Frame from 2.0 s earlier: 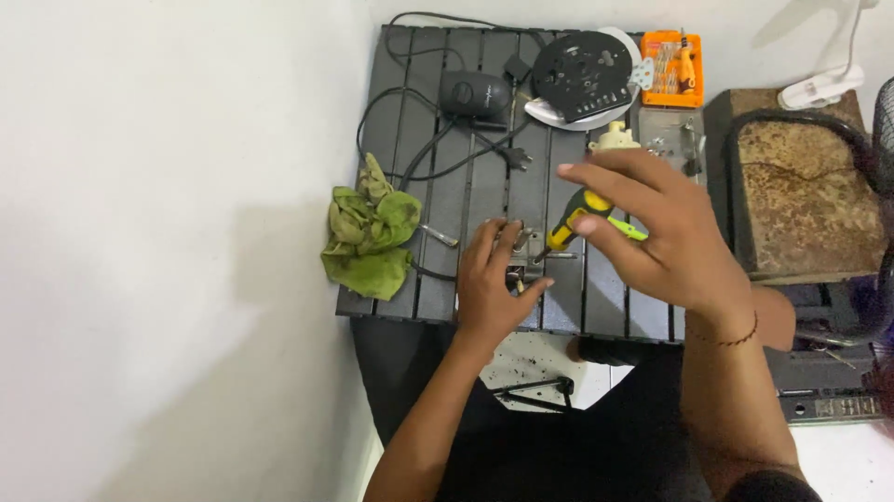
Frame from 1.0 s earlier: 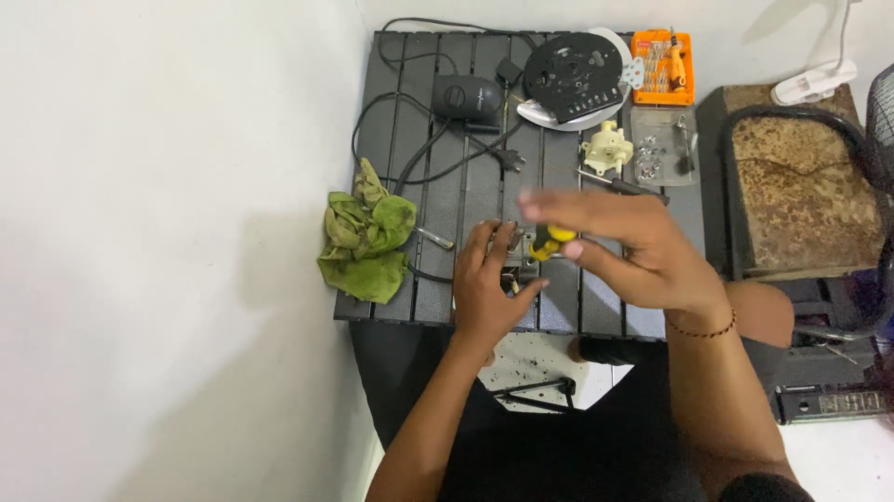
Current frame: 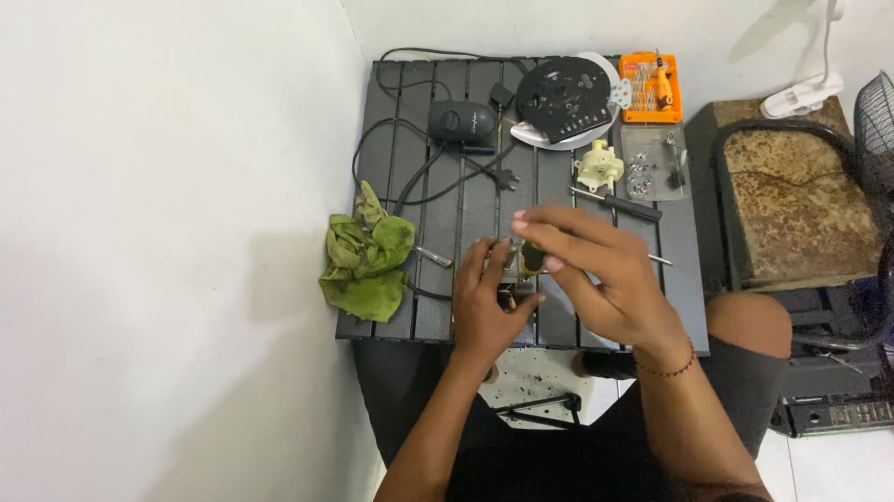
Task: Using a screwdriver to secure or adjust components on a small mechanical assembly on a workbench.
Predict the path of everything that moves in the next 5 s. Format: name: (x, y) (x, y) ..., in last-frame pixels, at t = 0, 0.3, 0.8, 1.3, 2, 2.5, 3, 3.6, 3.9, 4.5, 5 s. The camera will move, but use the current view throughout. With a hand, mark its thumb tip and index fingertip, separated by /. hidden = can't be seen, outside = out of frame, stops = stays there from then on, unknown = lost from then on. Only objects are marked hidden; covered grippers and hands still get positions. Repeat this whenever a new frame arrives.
yellow and dark green screwdriver: (532, 258) (548, 249) (553, 245) (539, 256) (547, 255) (542, 260) (543, 267) (538, 247) (539, 246) (554, 272) (572, 262)
right hand: (546, 246)/(513, 228) (555, 248)/(525, 205) (538, 251)/(537, 218) (527, 266)/(522, 232) (531, 262)/(532, 233) (565, 263)/(526, 234) (541, 279)/(508, 231) (519, 260)/(526, 207) (533, 231)/(535, 207) (508, 275)/(522, 273) (558, 228)/(555, 249)

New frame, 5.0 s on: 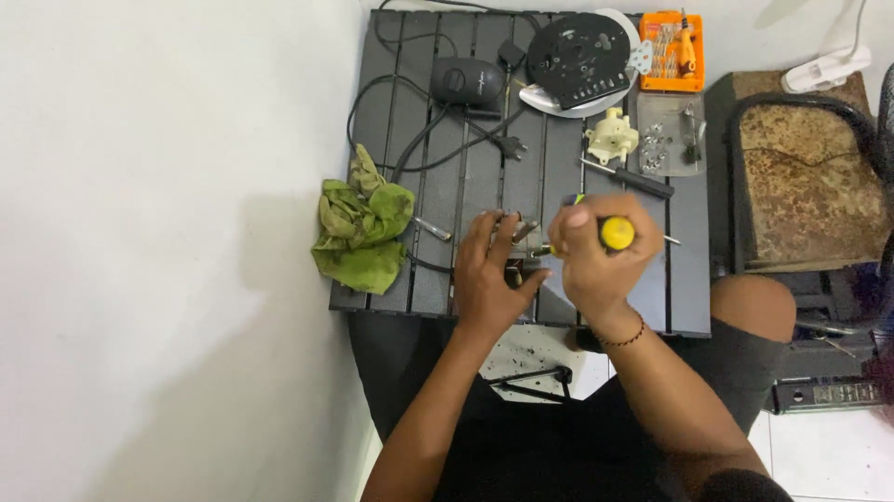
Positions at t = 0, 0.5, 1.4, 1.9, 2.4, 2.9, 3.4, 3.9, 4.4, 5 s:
yellow and dark green screwdriver: (587, 241) (560, 232) (564, 225) (570, 230) (556, 241) (557, 240) (598, 242) (594, 250) (616, 249) (616, 249)
right hand: (574, 204)/(568, 226) (527, 259)/(517, 260) (545, 192)/(521, 201) (621, 156)/(588, 153) (566, 186)/(540, 199) (586, 172)/(561, 188) (556, 261)/(569, 237) (593, 271)/(588, 232) (617, 222)/(629, 197) (694, 131)/(695, 126)

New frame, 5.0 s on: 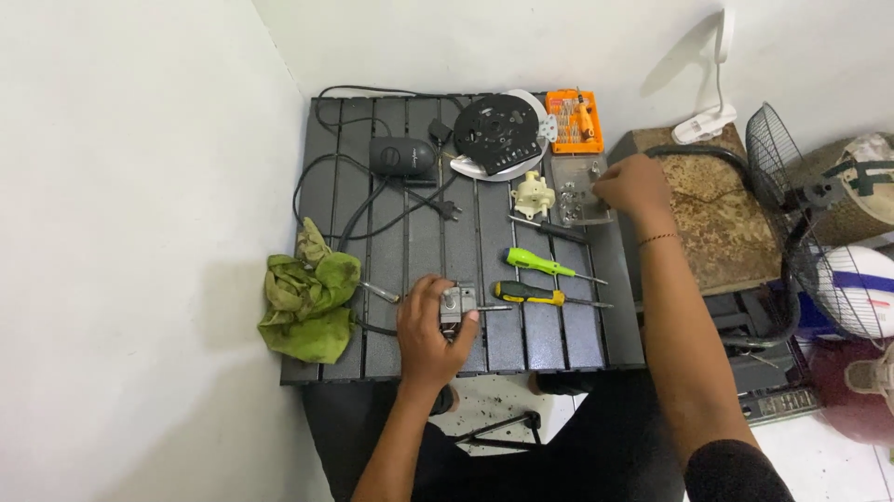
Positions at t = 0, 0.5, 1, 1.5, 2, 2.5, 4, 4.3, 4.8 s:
left hand: (475, 314)/(454, 285) (469, 314)/(454, 283) (490, 326)/(448, 278) (386, 334)/(369, 306) (359, 318)/(362, 319) (374, 312)/(380, 316) stops
right hand: (596, 188)/(598, 183) (599, 182)/(601, 176) (622, 231)/(623, 229) (618, 230)/(618, 231) (610, 234)/(611, 232) (611, 219)/(611, 221) (598, 223)/(592, 216) (622, 201)/(624, 197) (620, 202)/(621, 202)

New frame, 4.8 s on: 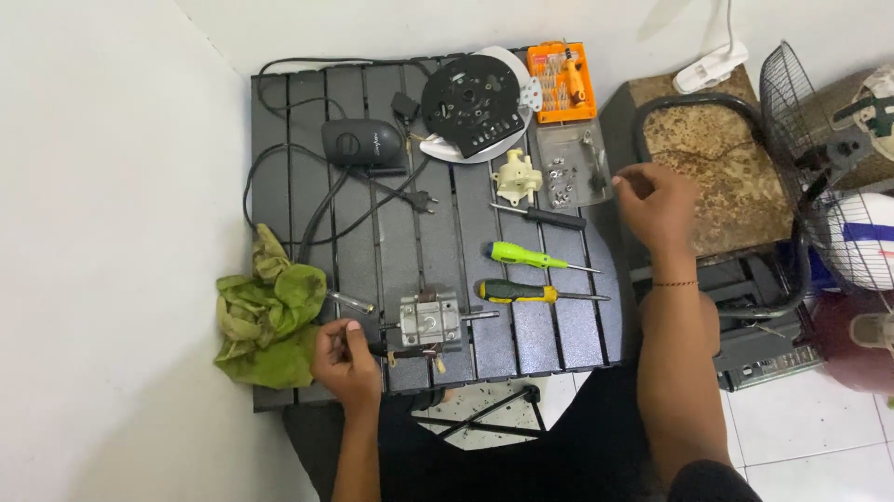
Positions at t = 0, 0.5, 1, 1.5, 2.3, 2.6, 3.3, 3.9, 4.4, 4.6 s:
small metal fan motor: (429, 321) (429, 321) (429, 321) (425, 354) (427, 317) stops
right hand: (617, 179)/(618, 178) (599, 181)/(601, 176) (446, 366)/(423, 287) (446, 368)/(421, 331) (446, 371)/(444, 280) (581, 211)/(573, 199) (590, 219)/(583, 211) (583, 164)/(569, 162) (583, 167)/(578, 163) (600, 213)/(597, 205)

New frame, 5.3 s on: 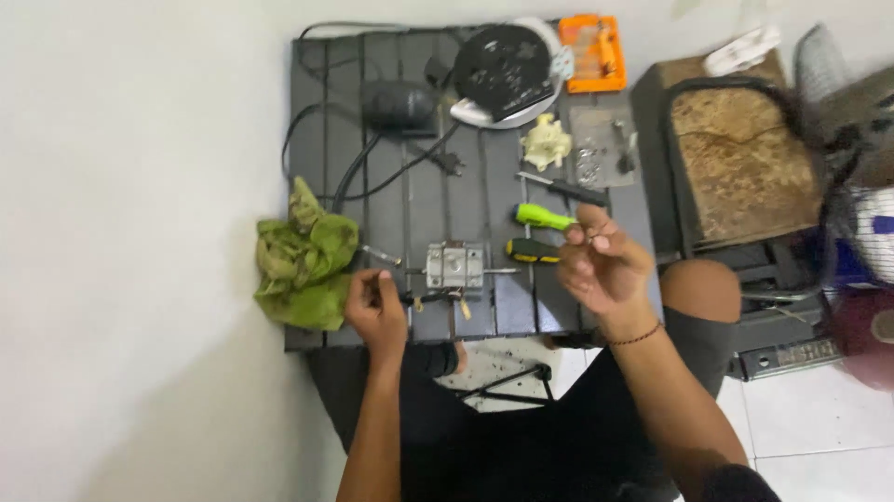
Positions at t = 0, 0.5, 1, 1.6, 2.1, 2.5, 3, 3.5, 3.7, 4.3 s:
small metal screw: (591, 236) (501, 283) (482, 249) (468, 254) stops
left hand: (377, 274)/(386, 280) (377, 275)/(387, 280) (376, 276)/(385, 281) (471, 333)/(421, 245) (471, 335)/(419, 245) (465, 312)/(430, 246) stops
right hand: (595, 240)/(594, 231) (505, 282)/(495, 277) (483, 254)/(473, 240) (469, 255)/(452, 253) (475, 256)/(463, 259) (473, 258)/(476, 262) (471, 265)/(484, 264) (472, 260)/(468, 258) (470, 258)/(469, 257) (474, 260)/(476, 259)

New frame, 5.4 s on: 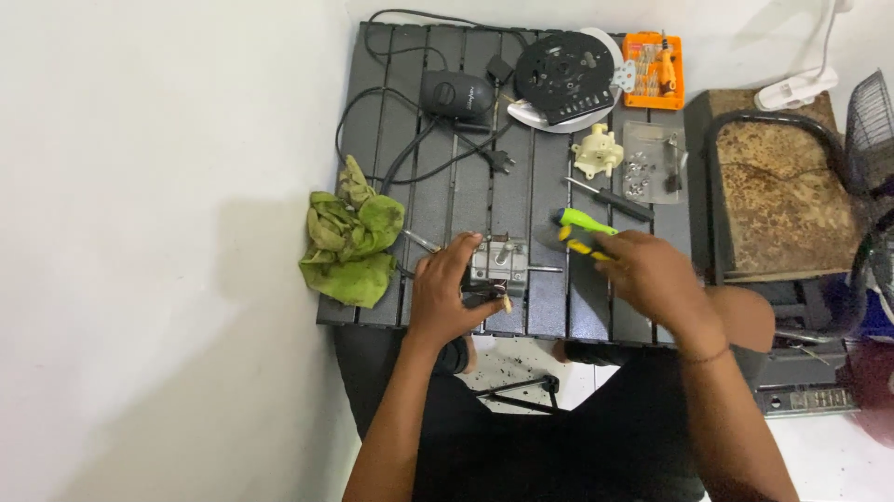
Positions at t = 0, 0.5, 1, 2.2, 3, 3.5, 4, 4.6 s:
yellow and dark green screwdriver: (598, 251) (636, 198) (601, 199) (551, 204) (543, 214) (548, 214) (554, 208) (557, 206)
right hand: (601, 267)/(593, 239) (629, 209)/(645, 175) (593, 207)/(606, 173) (538, 221)/(534, 170) (552, 218)/(531, 183) (550, 222)/(533, 189) (556, 210)/(548, 166) (547, 220)/(541, 173)

